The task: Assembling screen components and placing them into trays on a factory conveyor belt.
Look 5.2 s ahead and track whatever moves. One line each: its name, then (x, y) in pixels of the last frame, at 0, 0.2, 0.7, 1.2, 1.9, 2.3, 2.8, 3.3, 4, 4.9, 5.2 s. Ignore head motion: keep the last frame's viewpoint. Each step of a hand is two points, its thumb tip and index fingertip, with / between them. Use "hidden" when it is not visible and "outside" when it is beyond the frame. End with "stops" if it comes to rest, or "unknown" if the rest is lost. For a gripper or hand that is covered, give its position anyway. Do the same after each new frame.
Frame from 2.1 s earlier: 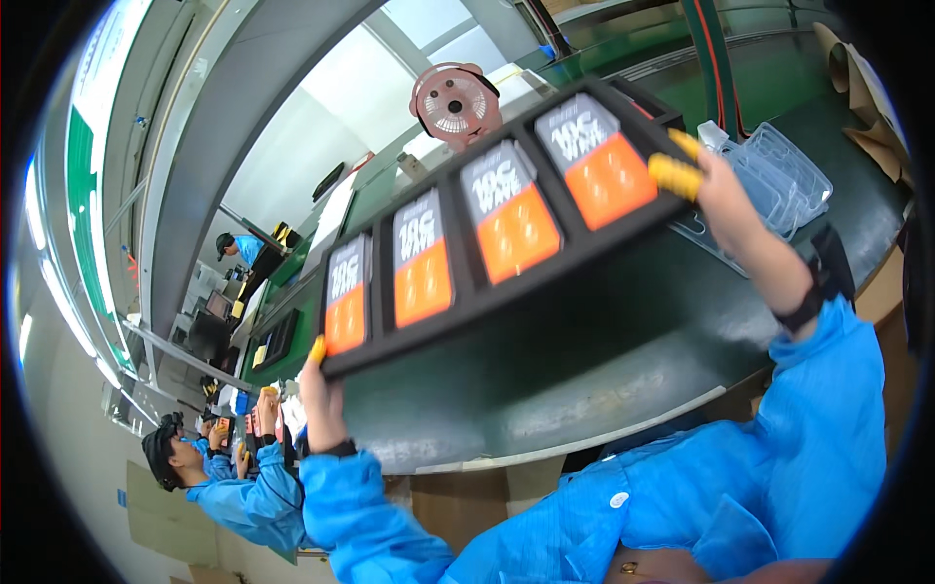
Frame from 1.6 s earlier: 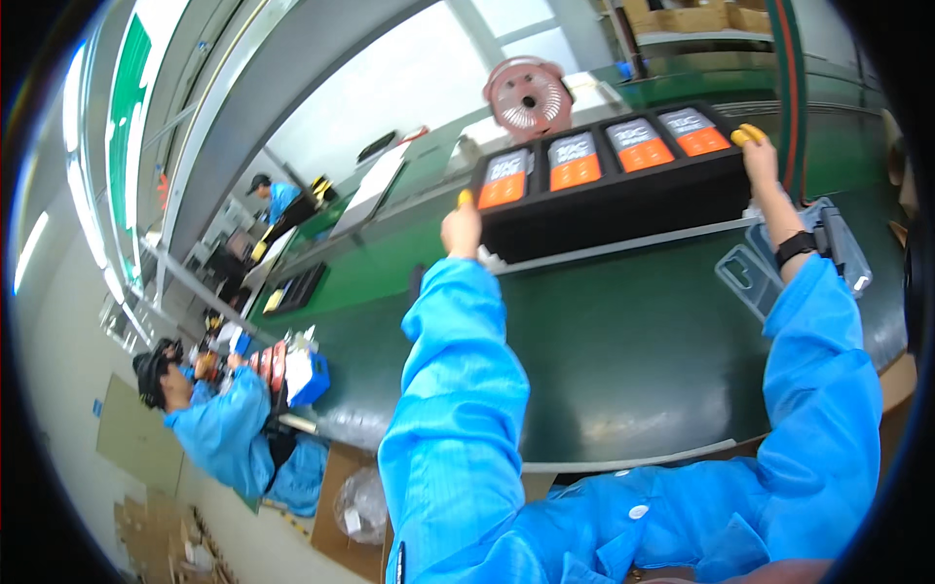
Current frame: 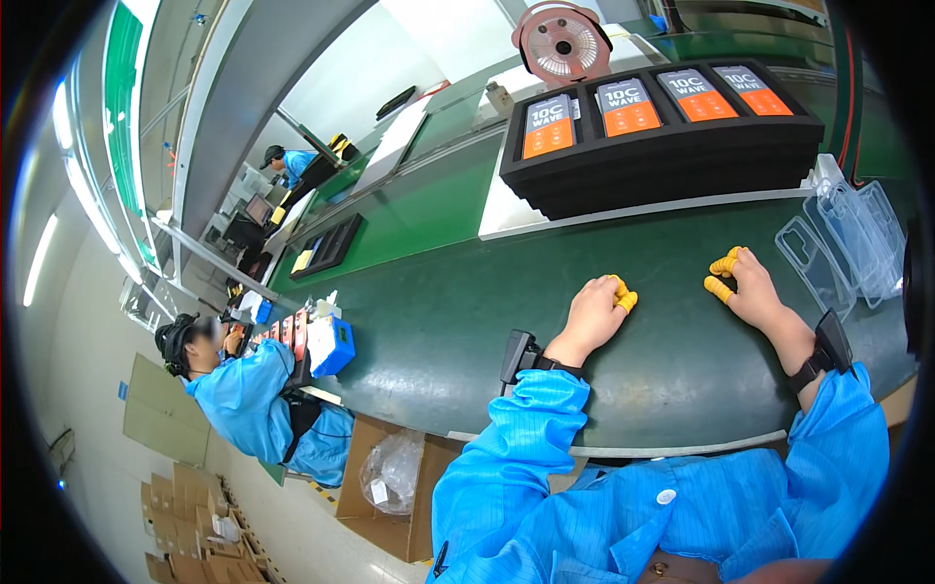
clear phone case: (814, 266) (814, 266) (814, 266) (814, 266) (813, 260) (739, 265) (714, 353) (718, 349) (759, 365) (743, 365) (731, 366)
black foam tray with yellow note: (327, 245) (327, 245) (327, 245) (327, 245) (327, 245) (327, 245) (327, 245) (327, 245) (327, 245) (378, 215) (410, 238)
left hand: (626, 299)/(618, 292) (625, 300)/(618, 294) (627, 299)/(619, 293) (601, 299)/(593, 298) (623, 299)/(613, 295) (624, 300)/(612, 296) (627, 287)/(620, 284) (426, 279)/(402, 284) (396, 236)/(368, 233) (408, 234)/(398, 238) (431, 296)/(420, 294)
right hand: (714, 283)/(720, 271) (714, 285)/(719, 271) (714, 284)/(719, 270) (689, 287)/(694, 276) (787, 256)/(794, 243) (758, 282)/(765, 269) (708, 318)/(702, 304) (715, 315)/(710, 305) (748, 334)/(747, 322) (738, 337)/(731, 323) (724, 337)/(717, 321)

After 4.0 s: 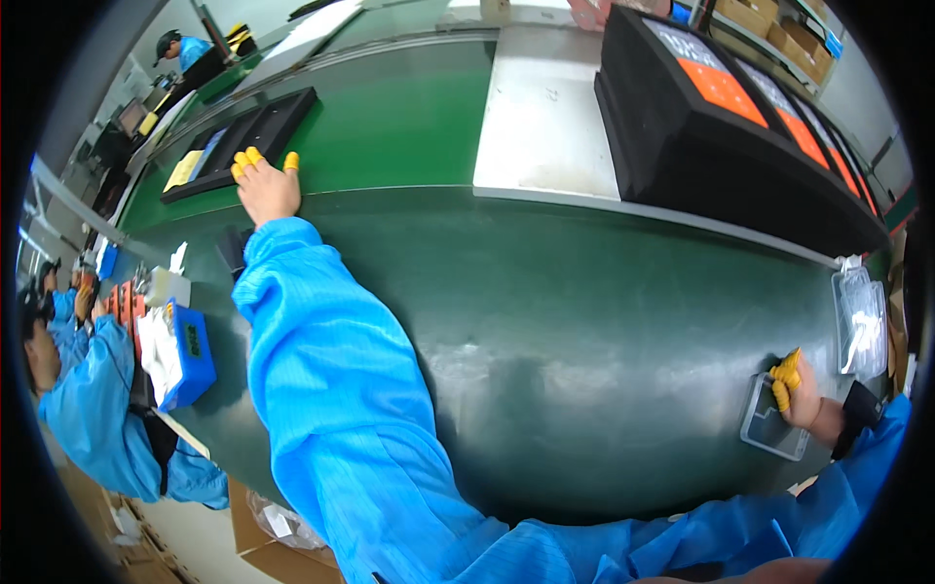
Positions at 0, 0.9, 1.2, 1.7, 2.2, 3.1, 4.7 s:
clear phone case: (776, 419) (766, 419) (770, 426) (757, 415) (762, 435) (802, 348) hidden
black foam tray with yellow note: (241, 142) (286, 123) (344, 185) (495, 359) (482, 289) stops
light blue phone with 7C Wave screen film: (209, 153) (209, 153) (209, 153) (209, 153) (368, 268) (368, 251) (449, 469)
left hand: (289, 158)/(247, 148) (320, 156)/(299, 161) (364, 292)/(340, 286) (613, 484)/(592, 480) (422, 376)/(390, 374) (413, 350)/(383, 343) outside
right hand: (773, 388)/(775, 376) (764, 389)/(765, 376) (763, 393)/(765, 379) (747, 375)/(743, 362) (755, 401)/(750, 394) (759, 383)/(762, 371) outside/(370, 576)

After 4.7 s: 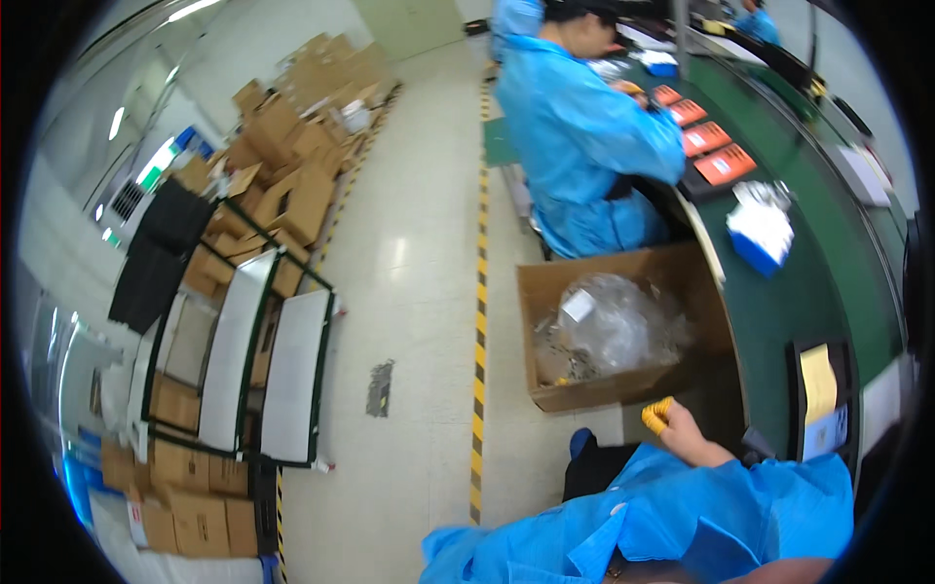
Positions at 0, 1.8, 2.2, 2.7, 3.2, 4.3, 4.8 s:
clear phone case with wide camera cutout: hidden hidden hidden hidden hidden (233, 232) (267, 211)
left hand: (459, 496)/(456, 495) (336, 268)/(338, 276) (297, 241)/(296, 251) (279, 263)/(283, 273) (275, 252)/(277, 254) (241, 227)/(241, 229) (277, 208)/(279, 211)
right hand: (647, 422)/(648, 415) (450, 202)/(458, 201) (413, 182)/(421, 181) (394, 149)/(399, 146) (337, 141)/(342, 137) (274, 172)/(275, 173) (266, 197)/(269, 203)

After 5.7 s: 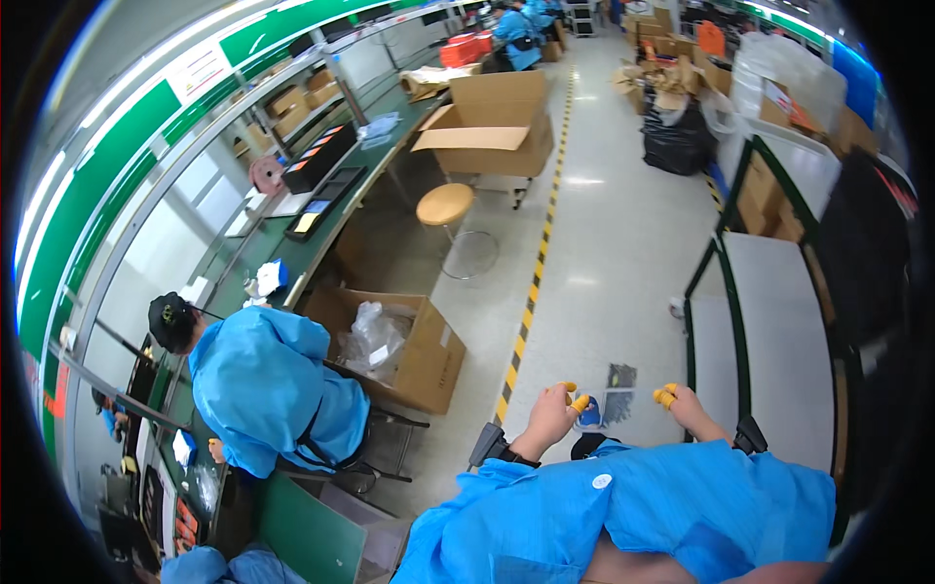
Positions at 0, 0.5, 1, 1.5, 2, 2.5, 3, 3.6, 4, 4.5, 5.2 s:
light blue phone with 7C Wave screen film: (317, 207) (317, 207) (317, 207) (318, 215) (323, 229) (337, 176) (368, 158) (372, 168) (361, 160) (348, 152) (349, 171)
clear phone case with wide camera cutout: (619, 404) (461, 276) (429, 184) (385, 170) (383, 177) (371, 163) (371, 163) (372, 168) (361, 160) (348, 151) (349, 171)
left hand: (582, 400)/(571, 393) (434, 288)/(445, 288) (365, 211)/(362, 217) (330, 222)/(321, 231) (328, 236)/(324, 243) (337, 186)/(339, 188) (364, 181)/(357, 171) (365, 178)/(356, 171) (356, 164)/(352, 167) (343, 152)/(338, 152) (337, 165)/(335, 168)
right hand: (654, 393)/(655, 394) (477, 248)/(482, 257) (442, 165)/(444, 170) (396, 156)/(401, 158) (392, 165)/(399, 157) (345, 171)/(346, 176) (376, 162)/(372, 159) (381, 167)/(373, 160) (365, 160)/(364, 148) (349, 153)/(349, 136) (346, 163)/(353, 163)

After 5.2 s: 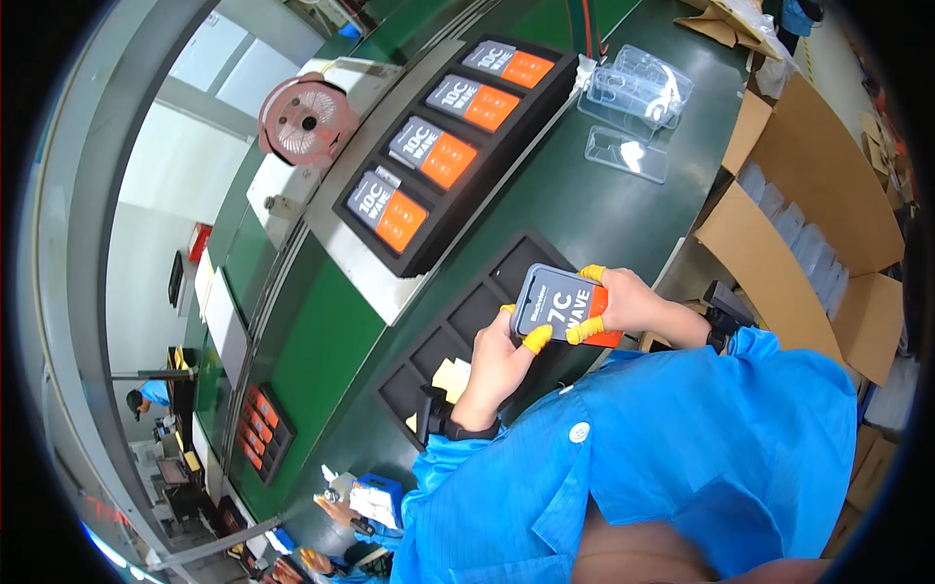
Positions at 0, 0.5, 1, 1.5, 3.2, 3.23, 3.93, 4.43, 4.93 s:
black foam tray with yellow note: (470, 333) (470, 333) (470, 333) (470, 333) (494, 344) (494, 342) (662, 220) (743, 40) (693, 61)
light blue phone with 7C Wave screen film: (564, 307) (557, 340) (552, 329) (554, 315) (671, 43) stops
clear phone case with wide camera cutout: (564, 307) (554, 342) (545, 333) (545, 320) (456, 379) stops
left hand: (544, 328)/(530, 315) (526, 361)/(516, 354) (517, 357)/(507, 350) (549, 372)/(540, 352) (415, 439)/(407, 445) (416, 439)/(411, 444) (502, 322)/(517, 306) (585, 300)/(574, 289) (594, 312)/(584, 294)
right hand: (575, 337)/(581, 280) (565, 371)/(575, 330) (550, 364)/(563, 329) (542, 356)/(538, 337) (585, 307)/(594, 281) (582, 313)/(590, 285) (790, 251)/(778, 235) (800, 140)/(796, 135) (763, 114)/(771, 125)

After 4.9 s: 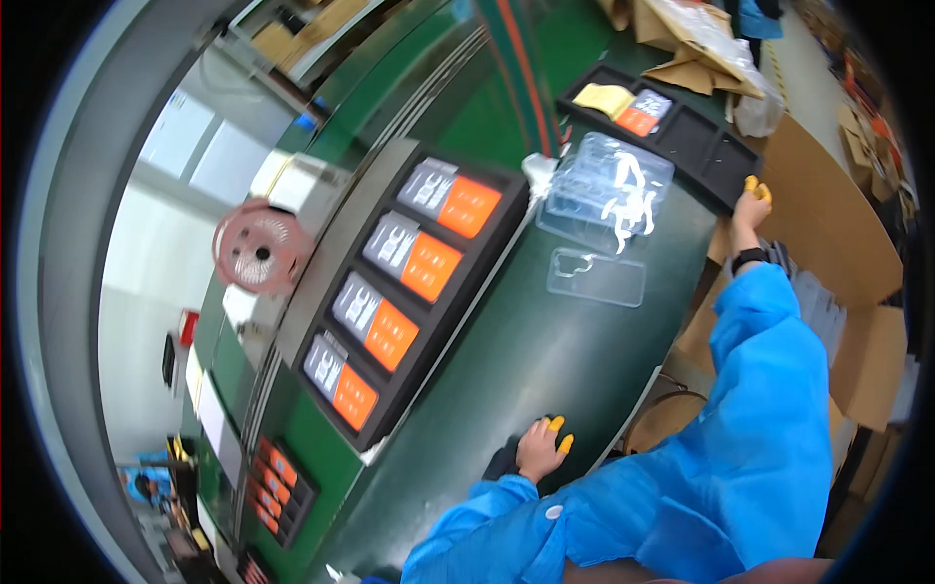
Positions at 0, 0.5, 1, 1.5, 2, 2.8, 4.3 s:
clear phone case: (596, 277) (586, 303) (544, 398) (545, 393) (531, 400) (531, 396) (539, 396)
black foam tray of orange phones: (278, 492) (278, 492) (278, 487) (317, 508) (357, 528) (411, 501) (420, 489)
left hand: (566, 437)/(556, 420) (540, 437)/(529, 426) (336, 458)/(319, 463) (392, 504)/(378, 504) (451, 510)/(433, 508) (536, 505)/(523, 494) (382, 555)/(369, 564)
right hand: (748, 176)/(757, 185) (584, 319)/(584, 311) (554, 417)/(559, 407) (553, 413)/(559, 401) (541, 415)/(547, 407) (544, 410)/(546, 402) (548, 409)/(551, 401)

